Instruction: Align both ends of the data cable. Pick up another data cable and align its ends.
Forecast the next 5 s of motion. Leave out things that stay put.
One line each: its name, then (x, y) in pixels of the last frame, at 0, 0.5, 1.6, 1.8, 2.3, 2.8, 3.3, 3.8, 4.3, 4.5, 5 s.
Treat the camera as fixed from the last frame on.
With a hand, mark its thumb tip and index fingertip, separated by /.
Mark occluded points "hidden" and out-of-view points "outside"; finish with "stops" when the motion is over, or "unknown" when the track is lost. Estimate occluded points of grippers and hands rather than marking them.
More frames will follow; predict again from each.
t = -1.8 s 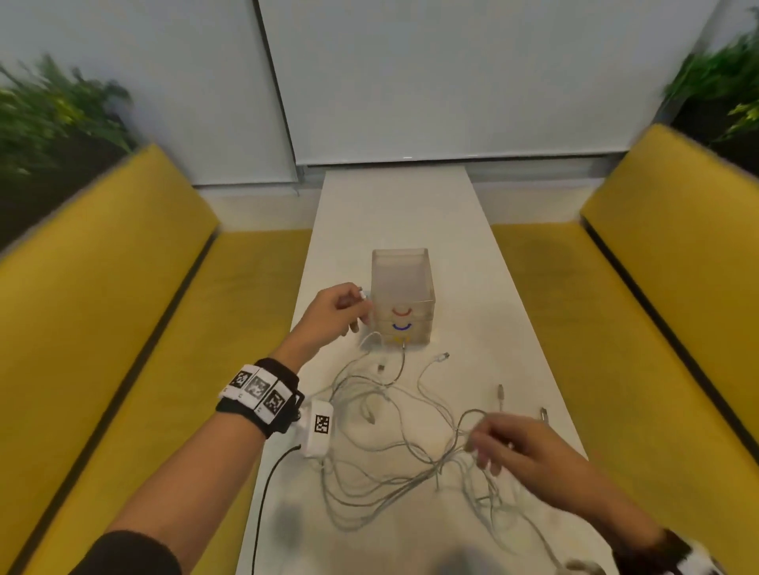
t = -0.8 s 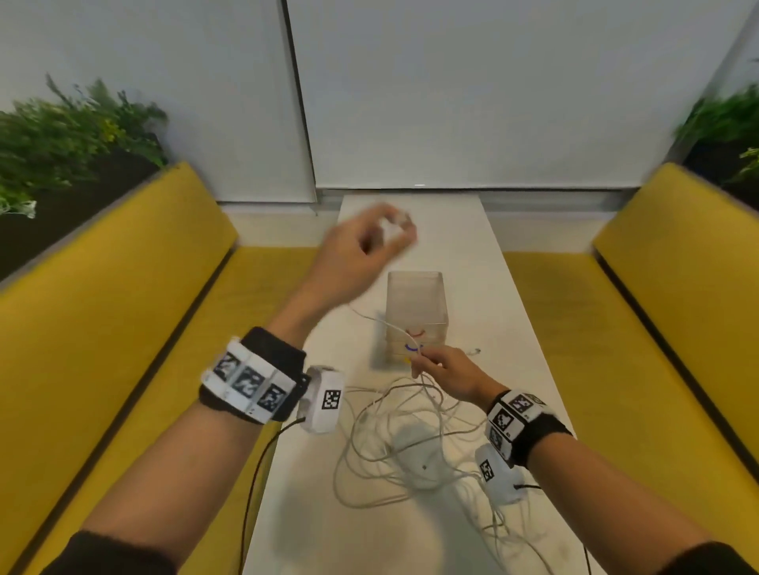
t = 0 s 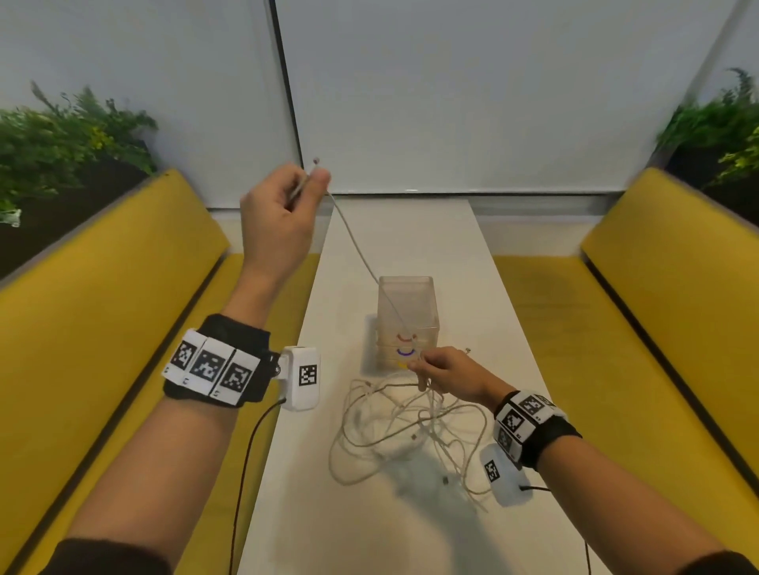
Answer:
bunch of white data cables: (409, 424) (401, 420) (391, 409) (386, 413) (391, 426) (394, 422) (389, 431) (397, 415) (386, 430) stops
left hand: (320, 170)/(305, 209) (272, 144)/(264, 148) (404, 308)/(374, 323) (402, 308)/(380, 322) (407, 319)/(382, 333) (406, 334)/(379, 350) (381, 316)/(380, 320) (353, 299)/(340, 312) (330, 339)/(339, 347) (331, 350)/(339, 356) (319, 366)/(314, 371)
right hand: (409, 363)/(423, 385) (418, 381)/(424, 401) (400, 371)/(404, 372) (401, 361)/(394, 364) (388, 375)/(389, 386) (409, 358)/(401, 360) (438, 430)/(439, 437) (463, 374)/(463, 381) (393, 358)/(396, 376) (400, 368)/(404, 380) (350, 420)/(357, 414)

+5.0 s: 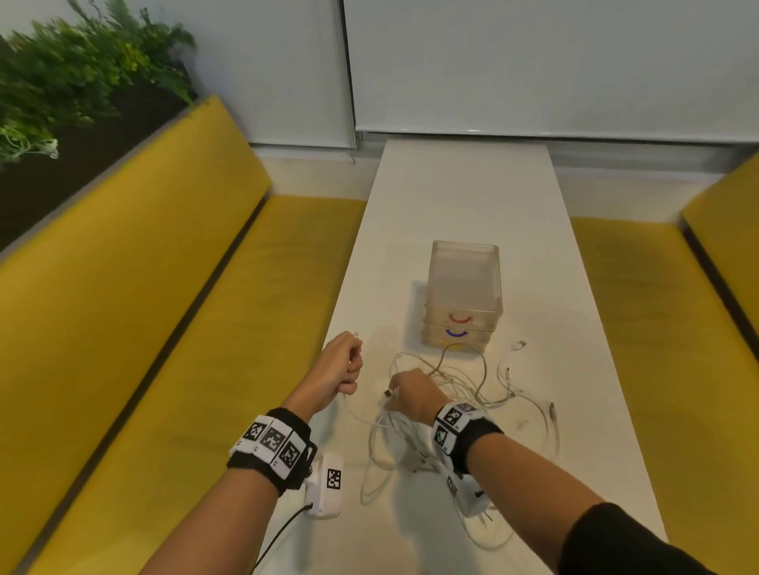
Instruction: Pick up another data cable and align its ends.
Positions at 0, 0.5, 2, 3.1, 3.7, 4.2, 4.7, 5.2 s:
bunch of white data cables: (427, 427) (425, 421) (464, 455) (472, 450) (472, 446) (472, 443) (470, 432) (476, 469)
left hand: (357, 346)/(351, 353) (400, 327)/(392, 336) (358, 224)/(349, 257) (424, 243)/(428, 279) (419, 252)/(399, 233) (491, 346)/(469, 344) (451, 250)/(449, 272) (448, 219)/(445, 245)
right hand: (386, 402)/(395, 395) (397, 329)/(404, 326) (462, 347)/(480, 377) (462, 363)/(451, 375) (483, 368)/(471, 372) (470, 354)/(464, 370) (464, 356)/(459, 372) (476, 354)/(454, 327)

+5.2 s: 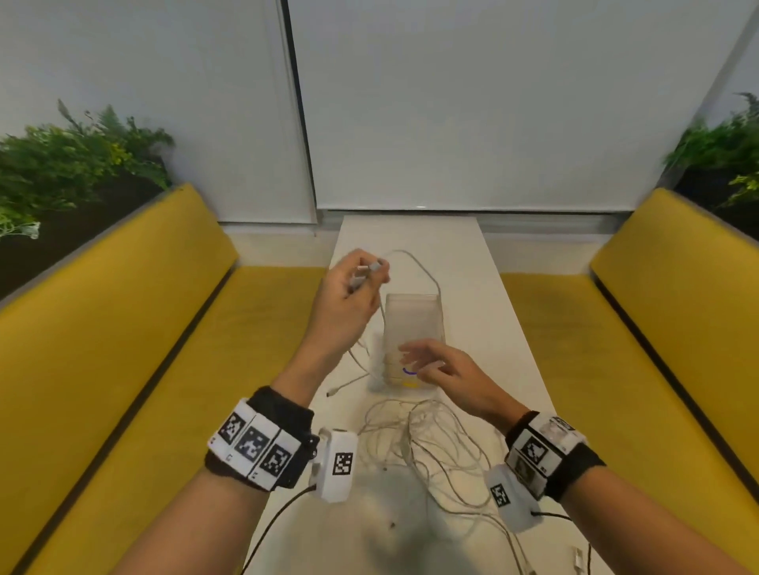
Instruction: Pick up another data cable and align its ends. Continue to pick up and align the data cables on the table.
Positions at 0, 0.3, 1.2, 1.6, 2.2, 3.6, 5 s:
bunch of white data cables: (417, 441) (419, 446) (403, 445) (409, 454) (422, 442) (417, 455) (419, 443)
left hand: (382, 263)/(382, 281) (390, 330)/(398, 346) (346, 374)/(355, 374) (350, 377)/(359, 376) (402, 336)/(393, 340) (408, 301)/(392, 328) (287, 194)/(317, 216)
right hand: (419, 370)/(401, 350) (472, 438)/(470, 448) (447, 406)/(430, 399) (441, 416)/(440, 416) (418, 327)/(427, 340) (419, 336)/(414, 324) (429, 373)/(446, 404)

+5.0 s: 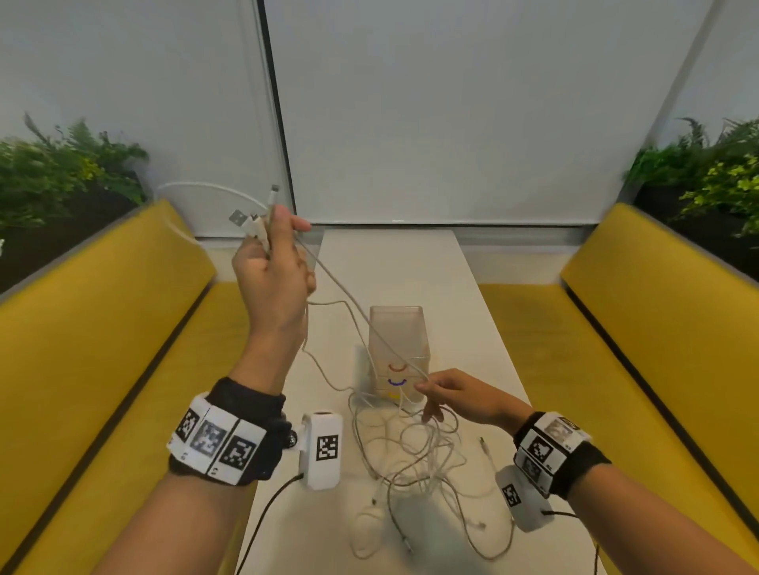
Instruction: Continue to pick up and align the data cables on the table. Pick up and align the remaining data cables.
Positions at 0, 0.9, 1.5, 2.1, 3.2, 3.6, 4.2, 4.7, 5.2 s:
left hand: (278, 211)/(307, 232) (358, 333)/(359, 343) (369, 323)/(357, 331) (389, 315)/(394, 328) (412, 342)/(389, 373) (392, 379)/(391, 396) (364, 350)/(359, 355) (355, 355)/(356, 360) (368, 346)/(364, 355)
right hand: (415, 383)/(433, 412) (485, 436)/(496, 440) (472, 372)/(476, 375) (388, 342)/(394, 350) (410, 356)/(407, 379) (455, 430)/(439, 437) (449, 380)/(442, 375) (444, 391)/(444, 391) (454, 375)/(453, 366)

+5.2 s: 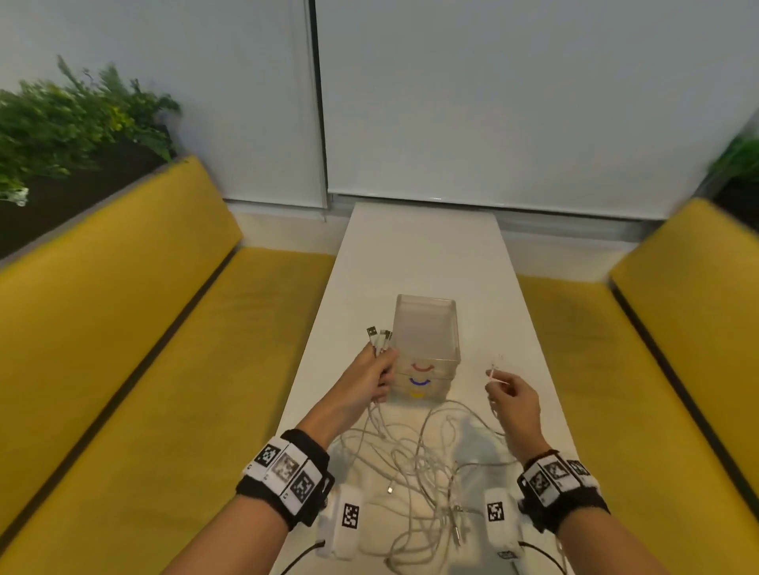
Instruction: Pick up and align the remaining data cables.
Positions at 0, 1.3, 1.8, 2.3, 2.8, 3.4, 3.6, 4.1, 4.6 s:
bunch of white data cables: (421, 472) (446, 500) (433, 486) (449, 486) (435, 488) (434, 501) (435, 497) (443, 495) (451, 515)
left hand: (396, 349)/(390, 360) (459, 342)/(430, 360) (367, 257)/(334, 247) (471, 335)/(477, 360) (373, 250)/(382, 279) (427, 330)/(390, 364) (419, 326)/(387, 367) (469, 367)/(481, 378) (488, 358)/(482, 416)
right hand: (489, 387)/(489, 375) (466, 379)/(488, 403) (496, 391)/(517, 414) (464, 371)/(478, 400) (491, 392)/(517, 436) (514, 533)/(507, 519) (507, 539)/(508, 535) (481, 428)/(486, 426) (494, 370)/(467, 391)

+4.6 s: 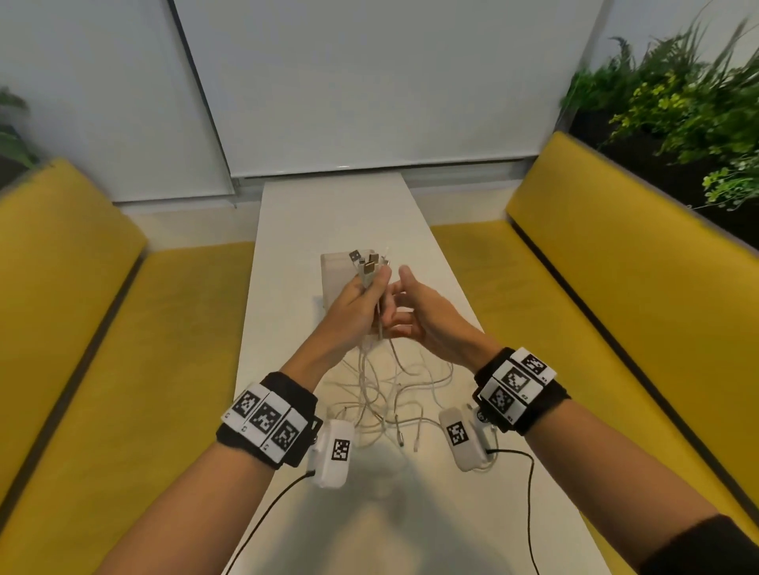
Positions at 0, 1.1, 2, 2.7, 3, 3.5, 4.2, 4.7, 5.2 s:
bunch of white data cables: (382, 391) (364, 387) (365, 386) (365, 392) (362, 395) (372, 389) (369, 389) (361, 384) (367, 380)
left hand: (385, 265)/(390, 312) (311, 249)/(330, 288) (163, 203)/(191, 233) (246, 213)/(259, 247) (231, 211)/(231, 225) (353, 258)/(353, 288) (274, 192)/(296, 231) (197, 160)/(222, 208) (149, 158)/(183, 206)
right hand: (393, 275)/(379, 301) (353, 308)/(357, 293) (465, 345)/(469, 358) (491, 423)/(502, 422) (492, 433)/(497, 429) (439, 323)/(440, 319) (403, 311)/(427, 325) (457, 348)/(480, 351) (482, 358)/(512, 388)

